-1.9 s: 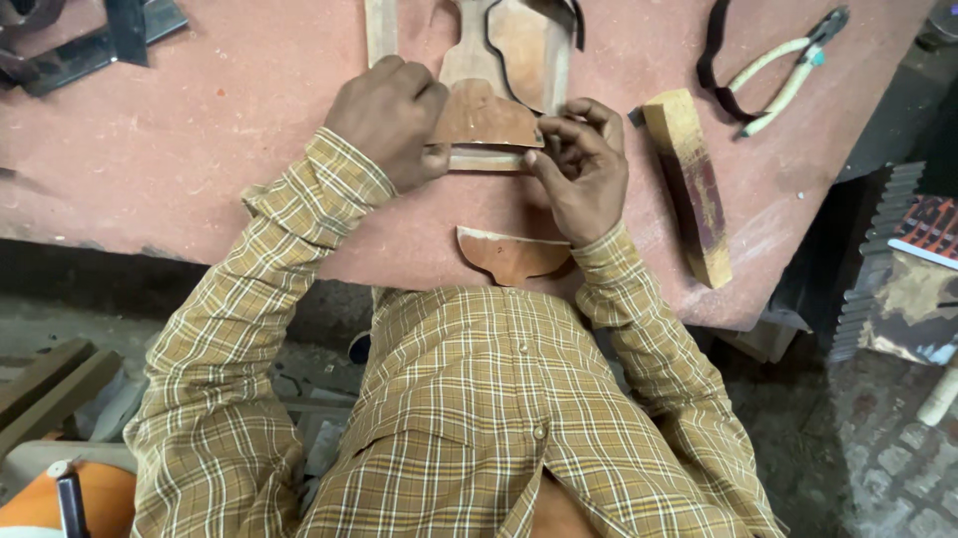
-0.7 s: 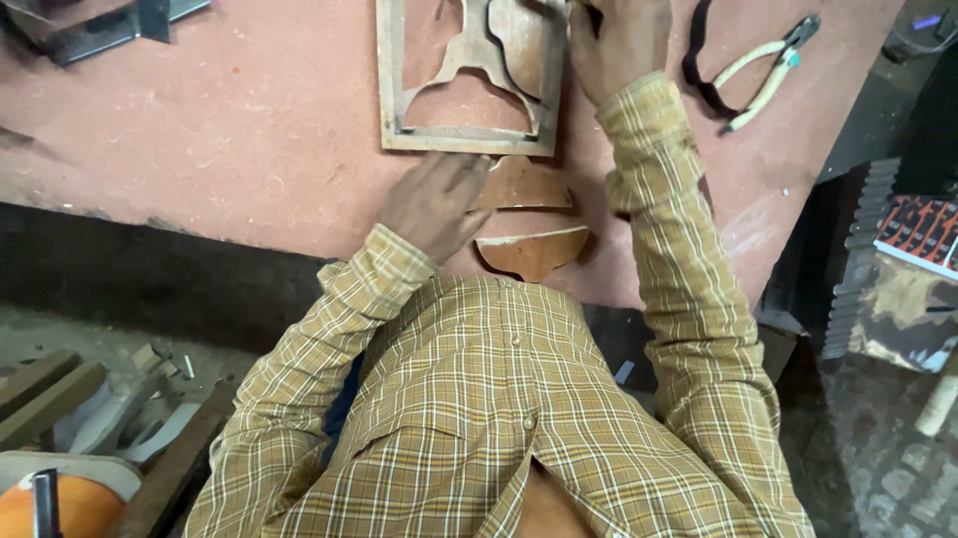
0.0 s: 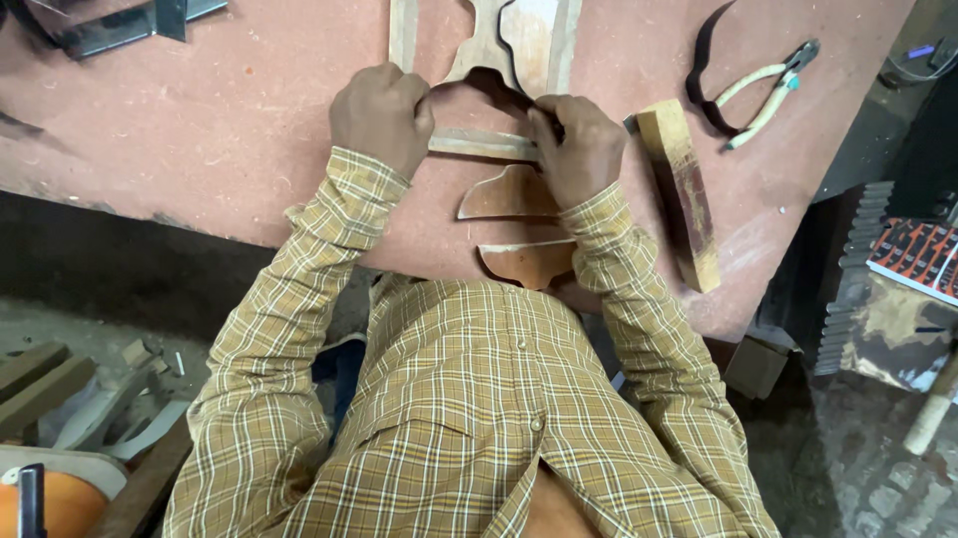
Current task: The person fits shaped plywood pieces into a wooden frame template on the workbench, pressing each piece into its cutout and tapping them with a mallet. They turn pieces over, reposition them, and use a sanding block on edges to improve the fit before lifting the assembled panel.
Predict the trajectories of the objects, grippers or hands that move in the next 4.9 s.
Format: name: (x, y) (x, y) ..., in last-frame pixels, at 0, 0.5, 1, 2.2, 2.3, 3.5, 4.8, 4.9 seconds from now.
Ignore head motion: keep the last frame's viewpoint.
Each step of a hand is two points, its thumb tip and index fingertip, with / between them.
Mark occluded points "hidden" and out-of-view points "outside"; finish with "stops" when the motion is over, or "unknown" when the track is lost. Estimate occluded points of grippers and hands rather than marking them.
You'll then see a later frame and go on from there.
shaped plywood piece with pale edge: (527, 263) (527, 263) (534, 258) (506, 103) (505, 102) (501, 107) (497, 111) (495, 114)
left hand: (421, 100)/(419, 99) (417, 103)/(414, 96) (427, 105)/(423, 100) (475, 137)/(472, 77) (475, 136)/(472, 77) (465, 142)/(462, 83) (448, 144)/(452, 99) (444, 146)/(452, 100)
right hand: (533, 115)/(545, 105) (531, 140)/(538, 127) (537, 275)/(550, 245) (547, 122)/(557, 84) (548, 124)/(557, 83) (540, 132)/(540, 83) (563, 128)/(547, 88) (558, 128)/(546, 88)

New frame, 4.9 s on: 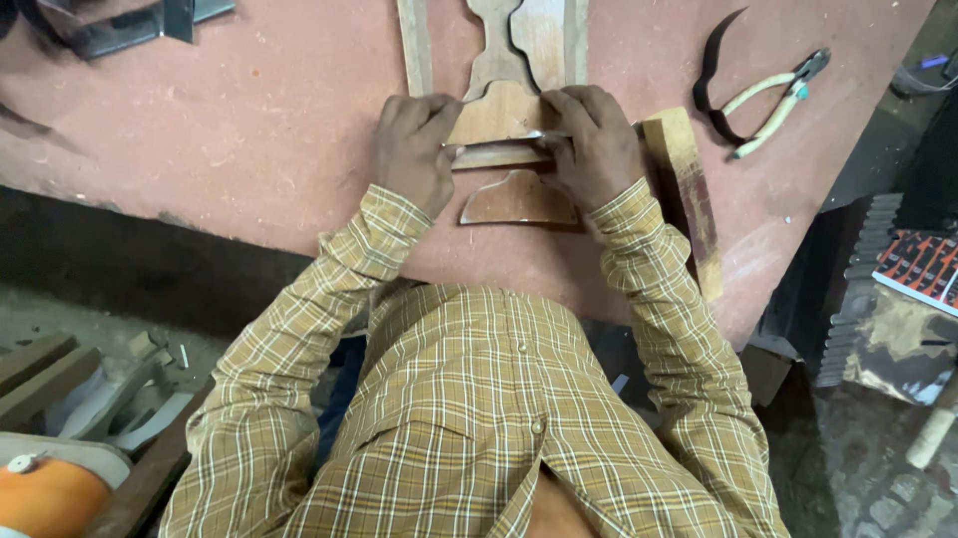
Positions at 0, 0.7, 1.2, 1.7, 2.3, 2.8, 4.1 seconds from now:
shaped plywood piece: (518, 202) (518, 202) (518, 202) (518, 202) (518, 202) (517, 189) (509, 91)
shaped plywood piece with pale edge: (500, 117) (515, 112) (519, 91) (511, 90) (545, 90) (537, 83) (349, 65)
long wooden block: (687, 202) (687, 202) (724, 174) (691, 134) (642, 179) (695, 253) (695, 253)
left hand: (448, 147)/(457, 102) (473, 146)/(476, 100) (481, 131)/(474, 79) (473, 184)/(458, 139) (502, 112)/(524, 56) (505, 110)/(515, 61) (475, 128)/(469, 78)
right hand: (563, 132)/(551, 91) (559, 138)/(576, 92) (706, 172)/(719, 149) (666, 71)/(696, 51) (614, 171)/(665, 140) (542, 199)/(556, 155) (545, 114)/(555, 64)

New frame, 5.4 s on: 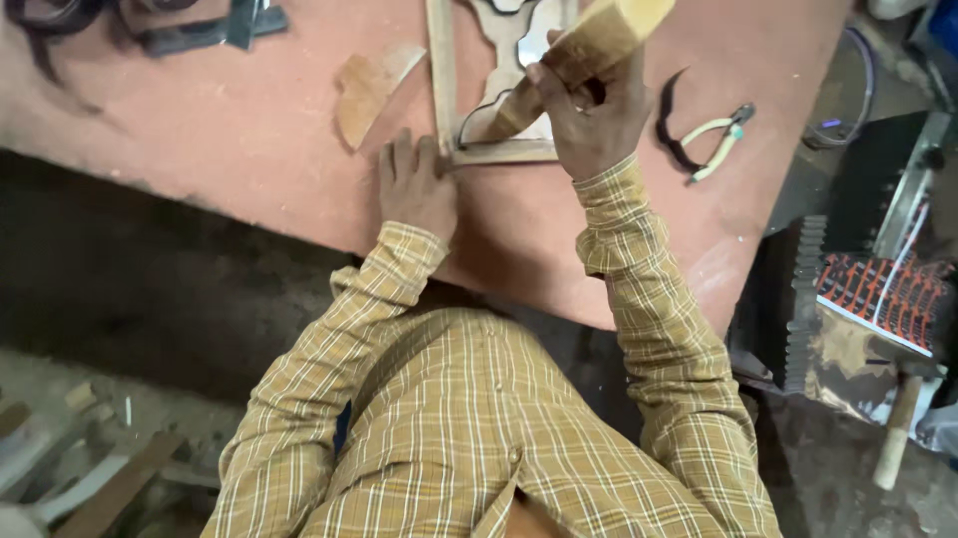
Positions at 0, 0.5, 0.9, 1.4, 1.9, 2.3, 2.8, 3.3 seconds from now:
shaped plywood piece with pale edge: (371, 93) (371, 93) (371, 93) (371, 93) (381, 54) (453, 44) (468, 64) (471, 66)
long wooden block: (569, 63) (598, 65) (632, 50) (644, 238) (651, 249) stops
left hand: (450, 179)/(438, 156) (447, 174)/(436, 166) (455, 188)/(437, 158) (420, 154)/(409, 117) (396, 82)/(353, 49) (476, 63)/(422, 23) (455, 46)/(499, 24) (452, 49)/(509, 22)
right hand: (539, 80)/(588, 56) (525, 86)/(553, 45) (583, 69)/(613, 61) (624, 239)/(660, 229) (632, 247)/(666, 231) stops

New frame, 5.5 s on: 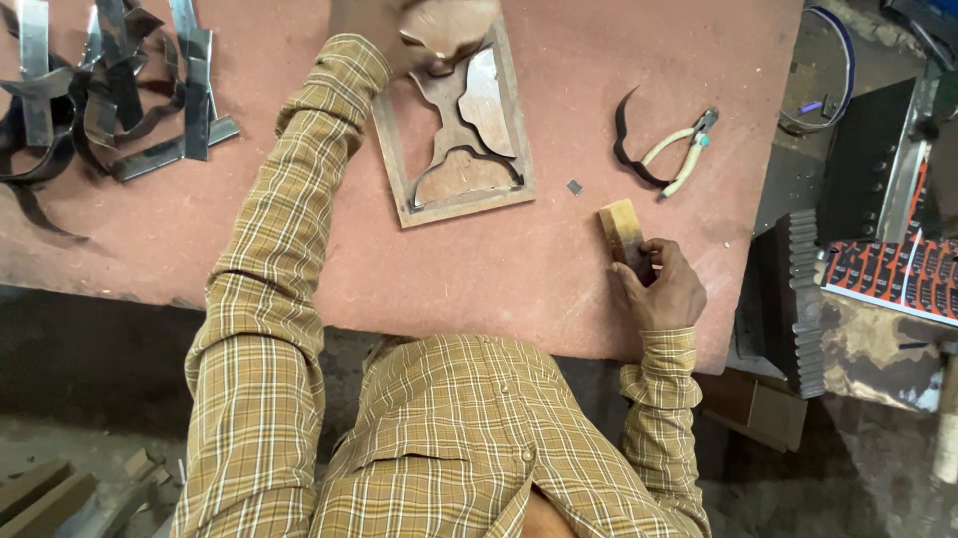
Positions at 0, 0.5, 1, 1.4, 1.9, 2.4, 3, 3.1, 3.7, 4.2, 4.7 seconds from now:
wooden frame template: (446, 108) (446, 106) (445, 110) (463, 109) (468, 122) (487, 131) (501, 133) (501, 133) (517, 157) (515, 168) (513, 166)
glossy shaped plywood piece: (448, 27) (440, 39) (437, 43) (415, 62) (421, 108) stops
long wooden block: (636, 266) (627, 264) (627, 266) (622, 263) (618, 260) (615, 255) (609, 269) stops
cream-handled pliers: (686, 146) (686, 146) (686, 146) (686, 146) (686, 146) (686, 146) (700, 149) (707, 139) (648, 159) (585, 162) (481, 161)
curved dark metal strip: (620, 149) (620, 149) (620, 149) (620, 149) (620, 149) (620, 149) (620, 143) (625, 120) (617, 29) stops
left hand: (450, 72)/outside (441, 72)/outside (423, 70)/(424, 11) (418, 88)/(405, 40) (304, 64)/(270, 44) (422, 131)/(387, 104) (444, 172)/(398, 125) (445, 171)/(397, 131) (449, 158)/(436, 140) (462, 196)/(435, 140) (456, 196)/(443, 149)
right hand: (615, 265)/(650, 245) (615, 265)/(651, 246) (614, 265)/(651, 247) (614, 265)/(651, 247) (615, 266)/(655, 246) (615, 270)/(644, 245) (706, 159)/(705, 133) (709, 150)/(730, 130) (651, 150)/(674, 114) (536, 151)/(586, 104) (507, 150)/(538, 116)

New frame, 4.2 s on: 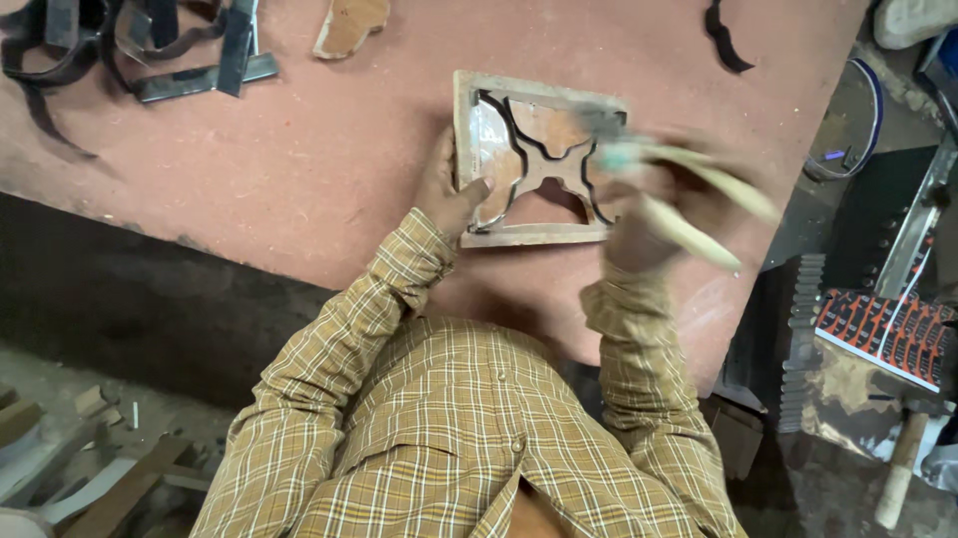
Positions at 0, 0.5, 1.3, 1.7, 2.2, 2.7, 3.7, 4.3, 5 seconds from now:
wooden frame template: (545, 164) (543, 162) (552, 145) (565, 138) (556, 135) (562, 128) (566, 134) (552, 127) (559, 139)
glossy shaped plywood piece: (495, 161) (495, 161) (495, 161) (495, 161) (443, 196) (349, 164) (357, 164) (357, 164) (546, 163)
cream-handled pliers: (659, 172) (538, 151) (702, 129) (679, 157) (683, 182) stops
wavy dark metal strip: (524, 161) (524, 161) (524, 161) (524, 161) (524, 161) (524, 161) (569, 149) (547, 148) hidden
left hand: (487, 183)/(470, 120) (481, 182)/(476, 132) (474, 148)/(483, 105) (462, 146)/(483, 86) (406, 207)/(407, 165) (444, 142)/(458, 98) (532, 143)/(527, 138) (461, 172)/(464, 118) (509, 169)/(515, 141)
right hand: (594, 151)/(661, 112) (557, 145)/(597, 116) (666, 129)/(704, 129) (630, 186)/(669, 157) (569, 226)/(580, 194) (522, 148)/(546, 162) (580, 164)/(591, 168) (582, 208)/(602, 189) (568, 197)/(589, 158)

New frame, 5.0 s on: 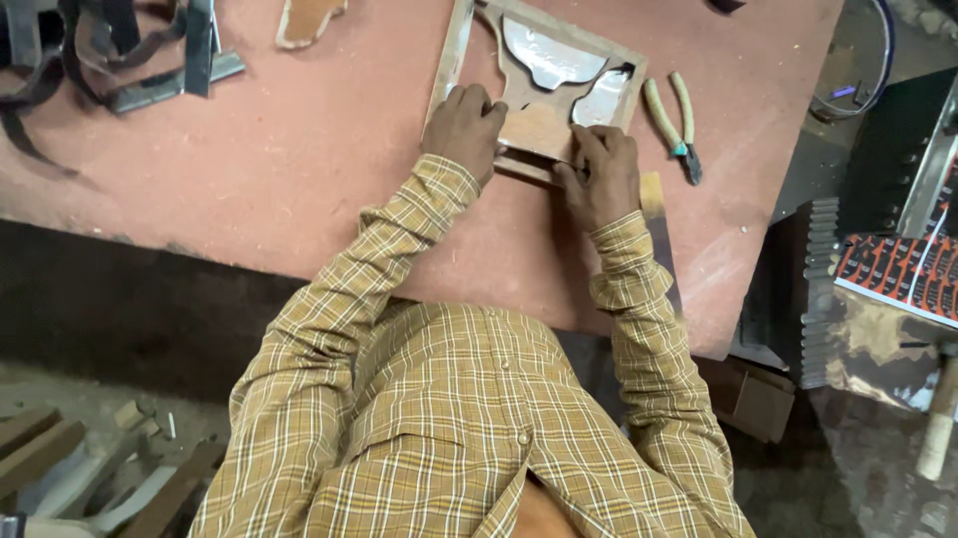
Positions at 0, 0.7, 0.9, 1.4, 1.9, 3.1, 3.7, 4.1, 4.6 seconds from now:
long wooden block: (660, 247) (660, 247) (660, 247) (660, 247) (660, 245) (761, 182) (784, 232) (769, 188) (766, 232)
curved dark metal strip: (726, 4) (726, 4) (726, 4) (726, 4) (726, 4) (726, 4) (593, 37) (509, 58) (513, 56)
left hand: (497, 143)/(500, 112) (486, 145)/(486, 129) (490, 146)/(495, 118) (519, 195)/(520, 169) (377, 45)/outside outside outside (480, 115)/(493, 88) (466, 125)/(477, 111)
right hand: (562, 166)/(579, 120) (558, 177)/(572, 139) (560, 172)/(568, 145) (540, 188)/(540, 166) (649, 255)/(683, 249) (641, 204)/(680, 180) (685, 242)/(722, 235) (690, 206)/(717, 197) (700, 216)/(735, 212)

